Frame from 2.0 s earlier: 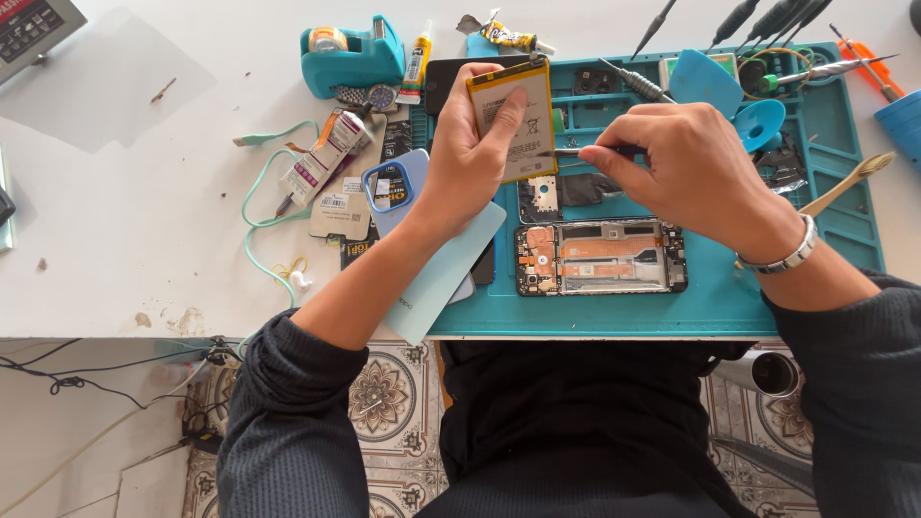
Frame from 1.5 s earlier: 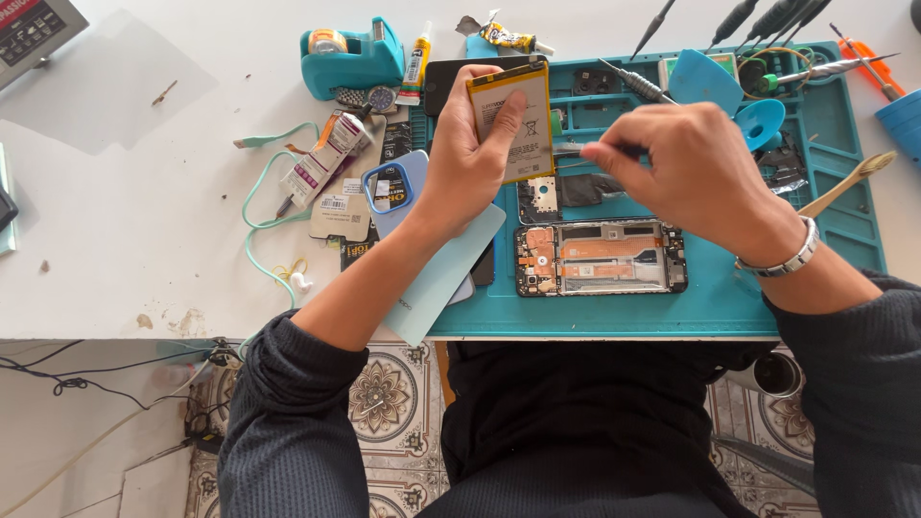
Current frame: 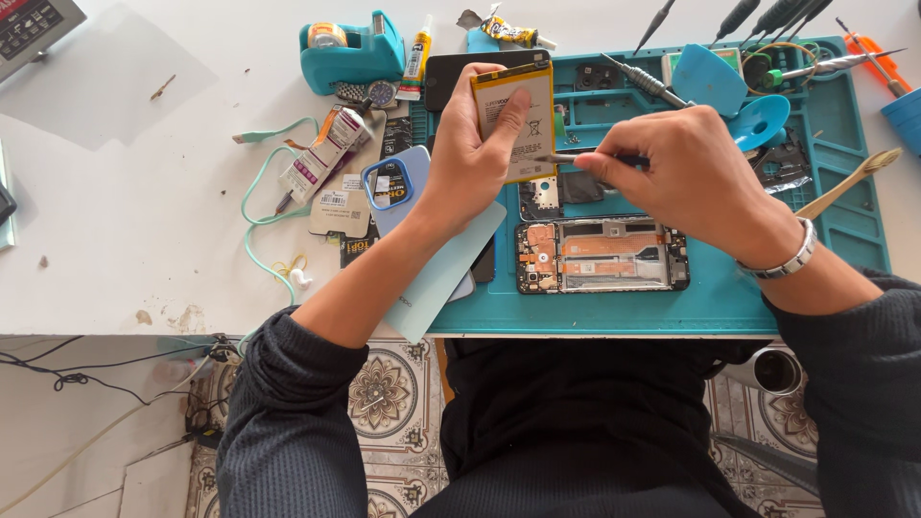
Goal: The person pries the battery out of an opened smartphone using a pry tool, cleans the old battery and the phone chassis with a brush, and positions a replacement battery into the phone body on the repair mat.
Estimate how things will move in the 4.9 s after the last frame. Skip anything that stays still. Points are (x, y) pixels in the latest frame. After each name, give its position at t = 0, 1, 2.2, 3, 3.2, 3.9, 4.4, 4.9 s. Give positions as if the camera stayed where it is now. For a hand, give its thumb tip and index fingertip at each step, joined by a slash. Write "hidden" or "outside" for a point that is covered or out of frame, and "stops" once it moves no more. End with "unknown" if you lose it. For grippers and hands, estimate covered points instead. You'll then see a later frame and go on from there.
yellow-edged phone battery: (517, 122) (525, 126) (523, 133) (495, 106) (497, 107) (490, 103) (509, 119) (548, 143)
blue-handled pry tool: (604, 158) (622, 159) (625, 155) (603, 232) (599, 228) (639, 162) (668, 110) (623, 172)
black phone midframe: (576, 193) (576, 193) (576, 193) (605, 235) (603, 240) (611, 165) (649, 102) (663, 110)
left hand: (524, 95)/(515, 84) (530, 104)/(523, 92) (532, 104)/(522, 92) (486, 73)/(475, 56) (489, 75)/(476, 57) (480, 73)/(470, 52) (520, 105)/(494, 74) (570, 145)/(539, 96)
right hand: (581, 167)/(607, 167) (577, 172)/(619, 164) (582, 172)/(634, 166) (587, 276)/(590, 215) (583, 288)/(587, 211) (613, 219)/(627, 119) (637, 139)/(681, 68) (577, 176)/(588, 168)

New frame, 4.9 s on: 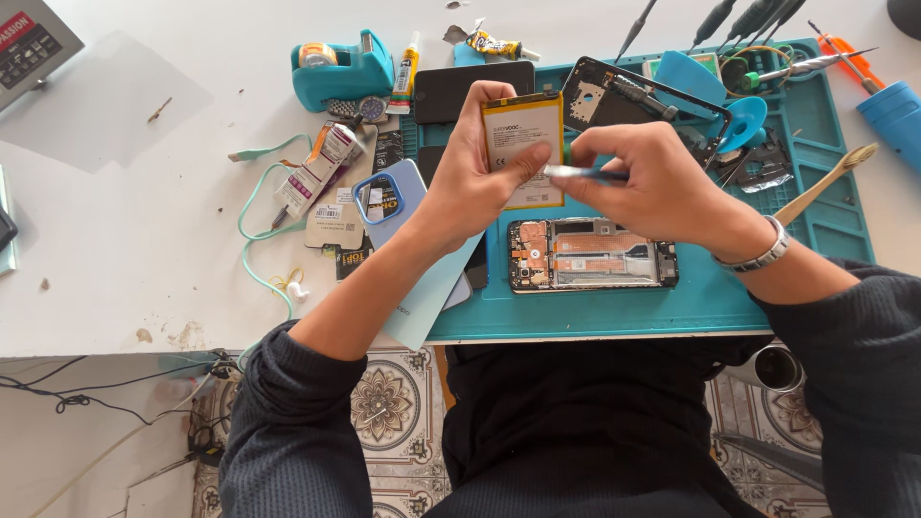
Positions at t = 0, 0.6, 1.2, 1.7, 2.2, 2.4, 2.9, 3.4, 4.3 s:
blue-handled pry tool: (604, 176) (572, 248) (608, 179) (755, 241) (763, 254) (764, 252) (760, 248) (765, 249) (759, 258)
left hand: (552, 152)/(520, 106) (545, 148)/(508, 131) (529, 136)/(536, 91) (525, 146)/(502, 93) (538, 151)/(514, 93) (571, 166)/(555, 101) (594, 278)/(593, 211) (592, 294)/(607, 206) (583, 295)/(603, 206)
right hand: (560, 181)/(571, 173) (572, 271)/(542, 261) (594, 198)/(602, 188) (734, 248)/(720, 221) (731, 256)/(727, 238) (735, 252)/(728, 233) (734, 251)/(720, 227) (734, 253)/(721, 227) (729, 256)/(722, 239)

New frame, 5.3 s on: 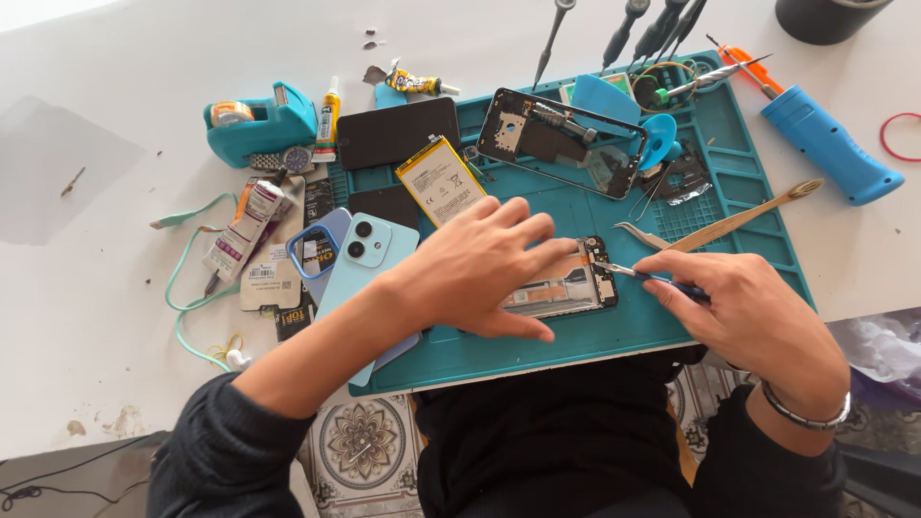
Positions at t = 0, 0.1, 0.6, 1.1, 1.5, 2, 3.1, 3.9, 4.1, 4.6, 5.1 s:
blue-handled pry tool: (676, 285) (676, 284) (676, 282) (679, 283) (677, 291) (740, 264) (675, 251) (673, 249) (673, 252) (672, 253) (690, 249)
left hand: (551, 341)/(568, 242) (564, 335)/(581, 236) (567, 325)/(592, 258) (567, 327)/(603, 261) (567, 324)/(586, 262) (567, 328)/(580, 260) (568, 330)/(578, 265) (568, 331)/(580, 270) (568, 332)/(580, 271) (567, 331)/(578, 270) (570, 331)/(586, 276)
right hand: (645, 285)/(644, 267) (643, 287)/(641, 267) (648, 284)/(644, 262) (652, 289)/(641, 263) (674, 296)/(656, 256) (705, 245)/(698, 234) (639, 256)/(640, 250) (641, 250)/(641, 242) (639, 253)/(638, 245) (639, 252)/(639, 245) (661, 243)/(659, 241)

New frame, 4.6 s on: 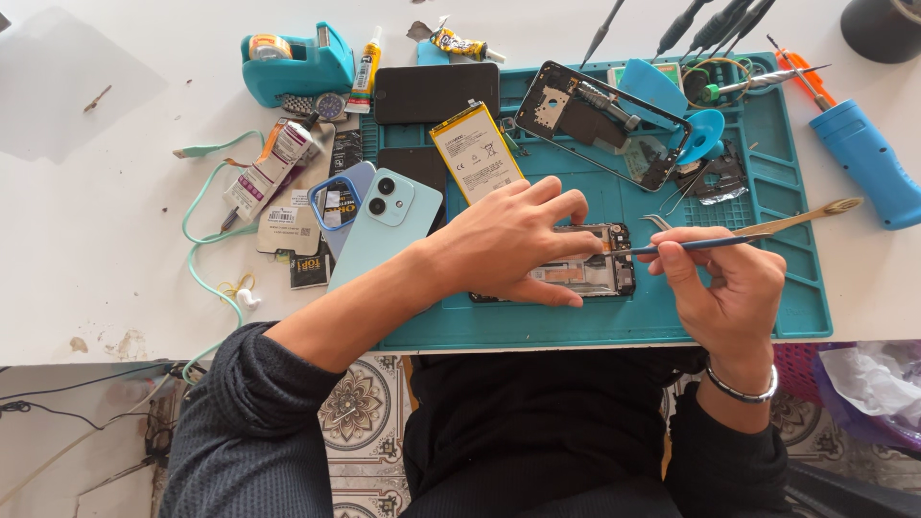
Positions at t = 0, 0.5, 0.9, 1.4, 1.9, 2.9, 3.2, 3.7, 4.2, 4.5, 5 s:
blue-handled pry tool: (696, 245) (715, 242) (724, 239) (721, 241) (717, 243) (703, 244) (702, 252) (697, 267) (711, 257) (706, 259) (710, 280)
left hand: (580, 308)/(600, 250) (583, 308)/(607, 257) (577, 239)/(569, 227) (561, 203)/(549, 200) (581, 255)/(576, 215) (579, 282)/(572, 248) (579, 278)/(575, 246) (583, 268)/(586, 248) (584, 263)/(584, 245) (574, 256)/(572, 245) (570, 313)/(586, 229)
right hand: (663, 239)/(663, 234) (688, 233)/(684, 232) (697, 226)/(691, 233) (690, 231)/(686, 237) (680, 235)/(678, 234) (666, 237)/(669, 235) (672, 240)/(673, 237) (667, 265)/(682, 253) (686, 250)/(699, 239) (692, 258)/(694, 243) (678, 274)/(671, 270)

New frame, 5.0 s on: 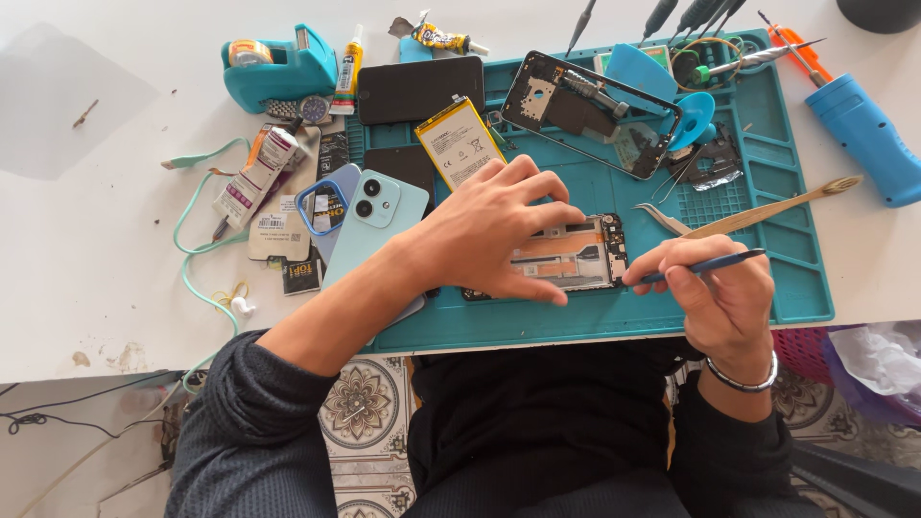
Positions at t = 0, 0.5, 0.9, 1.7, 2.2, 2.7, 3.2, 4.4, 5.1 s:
blue-handled pry tool: (705, 265) (711, 264) (703, 267) (673, 363) (725, 265) (719, 240) (707, 263) (684, 248) (673, 256)
right hand: (672, 260)/(665, 257) (685, 274)/(671, 258) (672, 277)/(659, 267) (674, 359)/(652, 347) (694, 257)/(700, 255) (689, 229)/(706, 230) (679, 254)/(689, 246) (655, 252)/(653, 209) (650, 257)/(637, 257)

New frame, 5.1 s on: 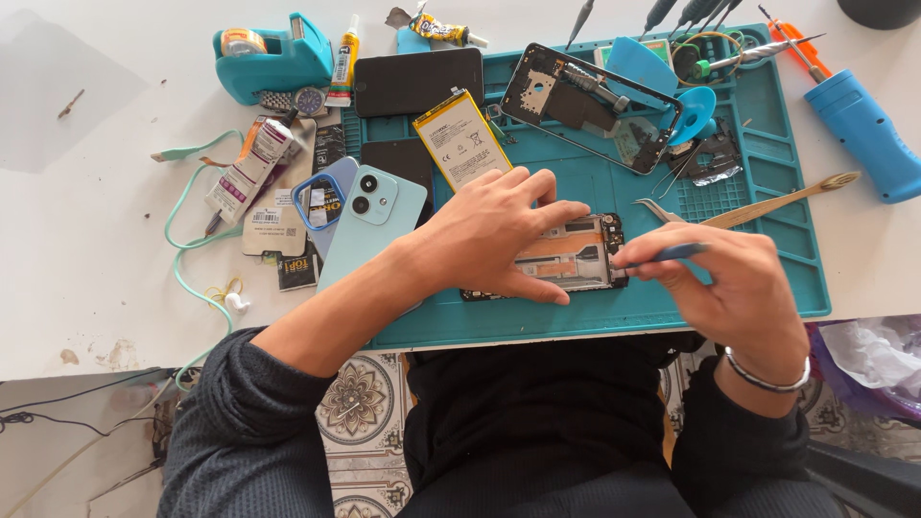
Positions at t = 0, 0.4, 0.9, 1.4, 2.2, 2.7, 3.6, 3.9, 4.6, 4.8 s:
blue-handled pry tool: (672, 253) (694, 277) (683, 257) (638, 275) (577, 214) (591, 212) (665, 226) (667, 208) (665, 235) (663, 223)
left hand: (565, 305)/(580, 210) (566, 308)/(581, 210) (565, 305)/(583, 209) (565, 307)/(580, 211) (562, 302)/(572, 212) (563, 303)/(576, 212) (562, 311)/(572, 178) (563, 308)/(577, 178) (558, 207)/(547, 199) (545, 205)/(542, 199)
right hand: (649, 254)/(636, 254) (664, 268)/(653, 261) (651, 259)/(647, 255) (632, 270)/(624, 261) (587, 234)/(574, 210) (594, 221)/(579, 197) (641, 231)/(657, 219) (635, 203)/(647, 190) (626, 219)/(640, 214) (634, 216)/(653, 212)

